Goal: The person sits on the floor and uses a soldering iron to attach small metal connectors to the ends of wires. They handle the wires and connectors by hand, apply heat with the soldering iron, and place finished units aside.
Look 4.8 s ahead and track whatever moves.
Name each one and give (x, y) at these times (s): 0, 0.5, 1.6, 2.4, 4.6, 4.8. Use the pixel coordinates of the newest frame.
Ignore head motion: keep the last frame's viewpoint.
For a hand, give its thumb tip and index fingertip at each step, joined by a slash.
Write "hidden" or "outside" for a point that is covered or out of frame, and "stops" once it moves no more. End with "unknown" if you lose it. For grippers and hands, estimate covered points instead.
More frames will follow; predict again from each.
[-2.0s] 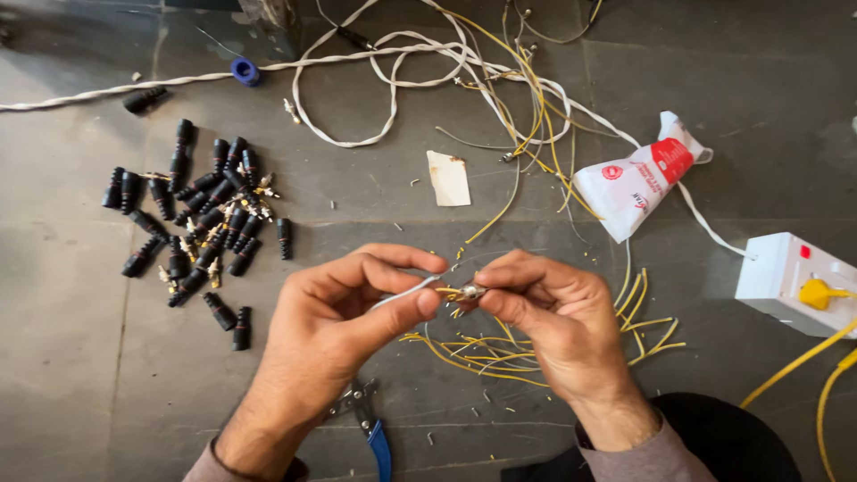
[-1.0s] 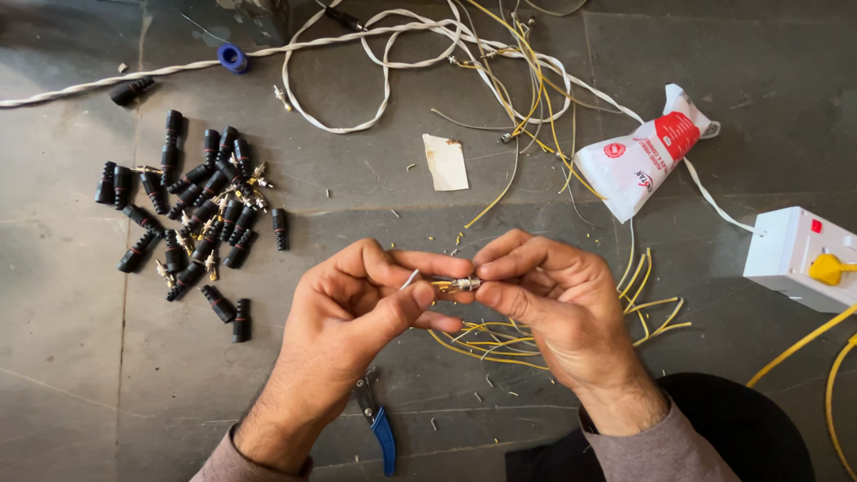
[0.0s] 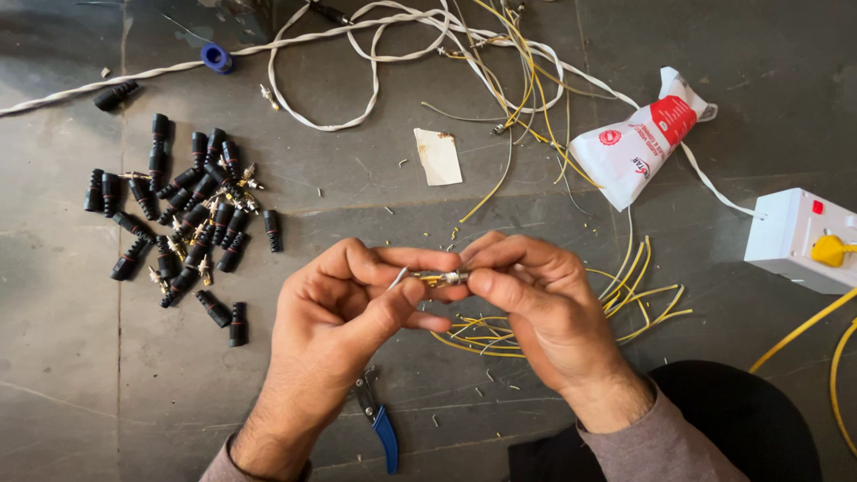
yellow and grey wire with metal connector: (445, 278) (444, 278) (253, 206) (47, 197) (282, 222) (291, 219)
short thin piece of solder wire: (568, 187) (568, 187) (588, 209) (361, 243) stops
left hand: (409, 283)/(399, 292) (408, 283)/(397, 291) (205, 219)/(199, 237) (4, 214)/(14, 225) (271, 224)/(284, 198) (257, 232)/(275, 202)
right hand: (485, 279)/(473, 269) (482, 280)/(473, 271) (591, 232)/(602, 231) (456, 308)/(466, 274) outside outside

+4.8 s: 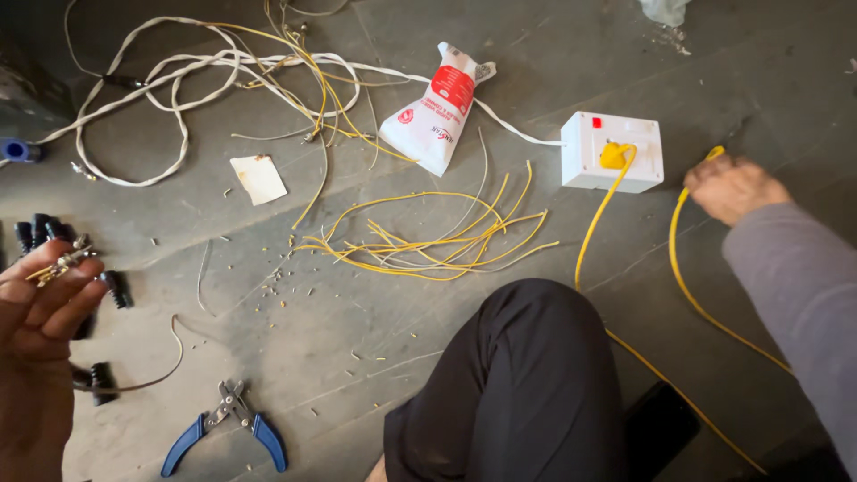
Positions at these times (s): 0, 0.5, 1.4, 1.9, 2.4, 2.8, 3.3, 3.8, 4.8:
yellow and grey wire with metal connector: (64, 262) (4, 272) outside outside outside outside outside outside outside
yellow soldering iron: (712, 157) (815, 30) (185, 224) (171, 233) (143, 204) (23, 321) outside (32, 469) outside
left hand: (14, 281)/(46, 251) outside outside outside outside outside outside outside outside
right hand: (709, 188)/(698, 176) (824, 108)/(812, 91) (278, 168)/(284, 179) (274, 172)/(286, 185) (275, 154)/(289, 157) (260, 300)/(225, 275) (255, 402)/(208, 387) (284, 392)/(241, 386) (346, 420)/(388, 355)

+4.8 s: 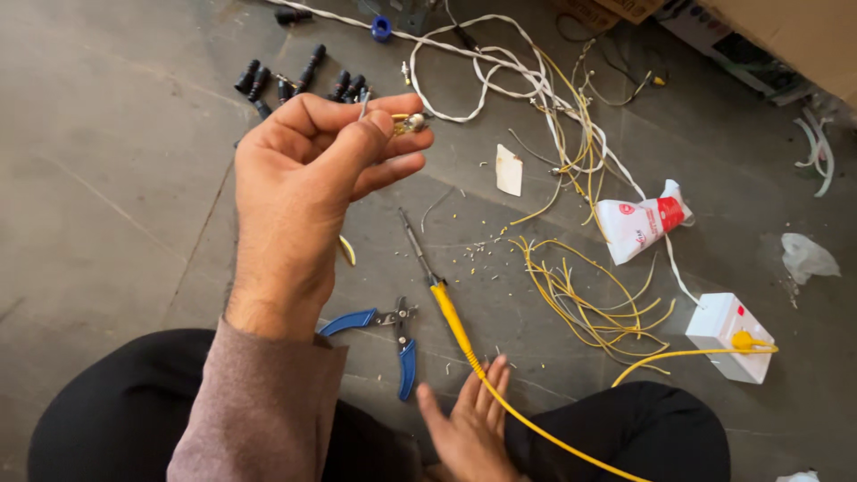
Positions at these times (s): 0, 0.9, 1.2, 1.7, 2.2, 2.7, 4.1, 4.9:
yellow and grey wire with metal connector: (408, 123) (400, 113) (401, 113) (408, 110) (458, 124) (485, 136) (471, 125) (471, 117)
yellow soldering iron: (442, 297) (463, 271) (462, 263) (450, 212) (513, 215) (619, 207) (586, 206) (524, 206)
left hand: (371, 107)/(372, 114) (362, 106)/(365, 113) (364, 103)/(367, 112) (366, 106)/(378, 114) (407, 120)/(393, 138) (450, 137)/(431, 143) (437, 121)/(423, 131) (435, 114)/(419, 127)
right hand: (427, 391)/(489, 362) (518, 294)/(525, 278) (511, 272)/(523, 255) (474, 204)/(480, 203) (512, 229)/(508, 217) (626, 241)/(601, 232) (604, 235)/(584, 227) (537, 227)/(528, 226)

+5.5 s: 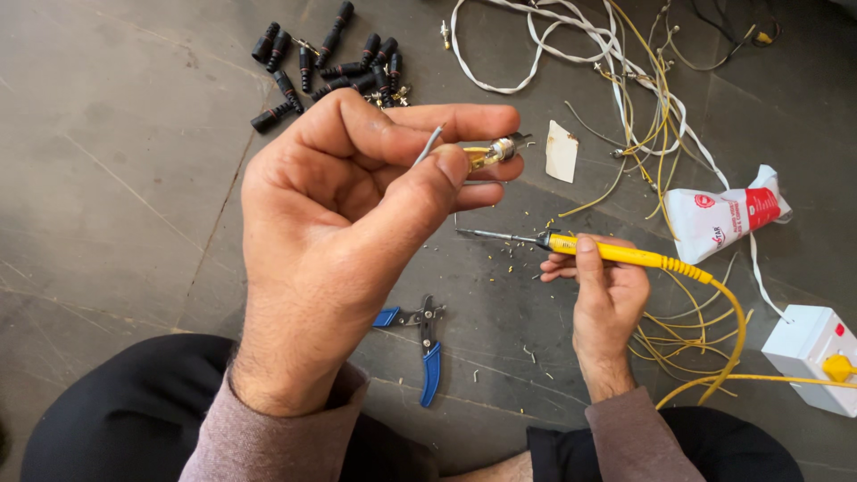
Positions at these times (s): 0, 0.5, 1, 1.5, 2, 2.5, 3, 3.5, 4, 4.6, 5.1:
yellow and grey wire with metal connector: (493, 153) (494, 153) (493, 151) (499, 158) (521, 176) (580, 217) (621, 243) (614, 234) stops
yellow soldering iron: (566, 244) (564, 243) (572, 244) (701, 276) (730, 281) (790, 304) outside outside outside (853, 436) (851, 435)
left hand: (447, 147)/(420, 162) (448, 149)/(424, 162) (447, 147)/(425, 164) (461, 157)/(444, 165) (487, 174)/(469, 189) (547, 220)/(527, 227) (579, 252)/(555, 258) (578, 253)/(553, 254) (579, 257)/(553, 259) (576, 259)/(552, 256) (579, 262)/(557, 253)
right hand: (587, 242)/(577, 238) (586, 242)/(576, 236) (596, 242)/(583, 238) (734, 269)/(701, 278) (766, 273)/(726, 288) (833, 302)/(775, 309) outside outside/(837, 421) outside/(818, 434) outside/(799, 437) outside/(797, 426)

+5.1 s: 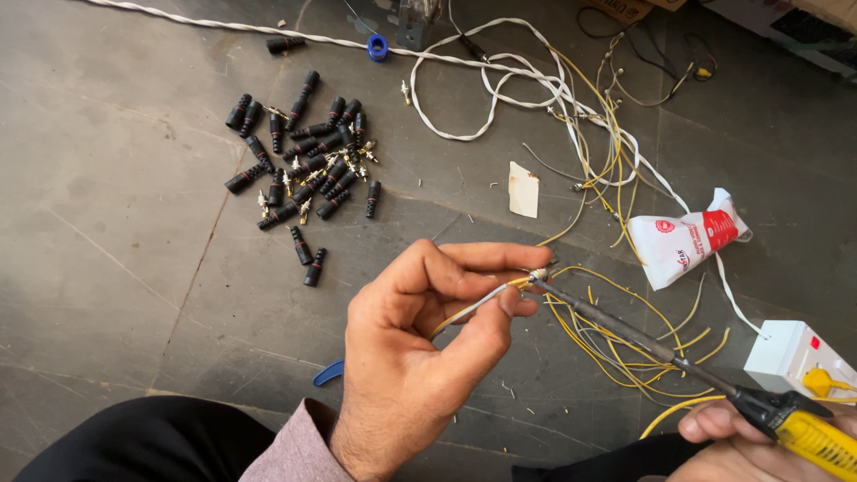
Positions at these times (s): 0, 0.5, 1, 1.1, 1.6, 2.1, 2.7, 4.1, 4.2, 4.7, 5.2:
yellow soldering iron: (797, 428) (798, 428) (799, 427) (799, 427) (799, 425) (799, 424) (801, 426) (805, 429) (805, 428) (818, 429) (810, 430)
right hand: (834, 417)/(750, 425) (831, 413)/(751, 422) (828, 413)/(749, 420) (827, 412)/(750, 420) (824, 411)/(751, 418) (822, 408)/(752, 416) (819, 407)/(752, 415) (811, 407)/(753, 414) stops

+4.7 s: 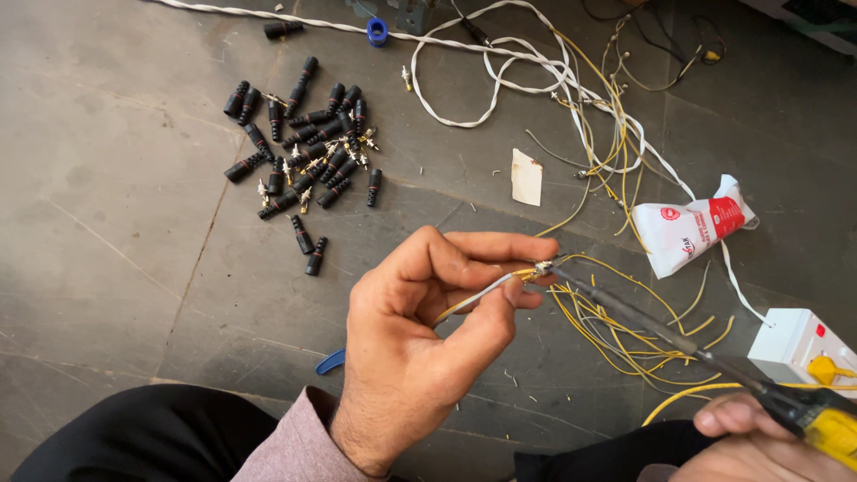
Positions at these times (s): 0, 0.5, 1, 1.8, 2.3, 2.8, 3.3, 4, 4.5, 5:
yellow and grey wire with metal connector: (536, 269) (539, 268) (539, 268) (538, 267) (536, 269) (532, 269) (528, 271) (545, 292) (538, 313) (526, 159)
yellow soldering iron: (820, 424) (812, 426) (811, 428) (808, 428) (799, 426) (826, 429) (841, 209) (795, 299) (765, 302) (741, 295)
left hand: (510, 291)/(481, 288) (510, 292)/(481, 289) (511, 289)/(484, 288) (507, 288)/(481, 288) (507, 287)/(482, 290) (502, 284)/(473, 292) (496, 278)/(470, 286) (500, 293)/(474, 296) (502, 303)/(469, 311) (491, 155)/(478, 171)
right hand: (812, 405)/(757, 410) (810, 405)/(758, 409) (808, 407)/(758, 411) (802, 407)/(757, 411) (798, 407)/(759, 409) (816, 418)/(772, 396) outside/(819, 352) (819, 324)/(797, 314) (795, 325)/(763, 311) (765, 308)/(746, 305)

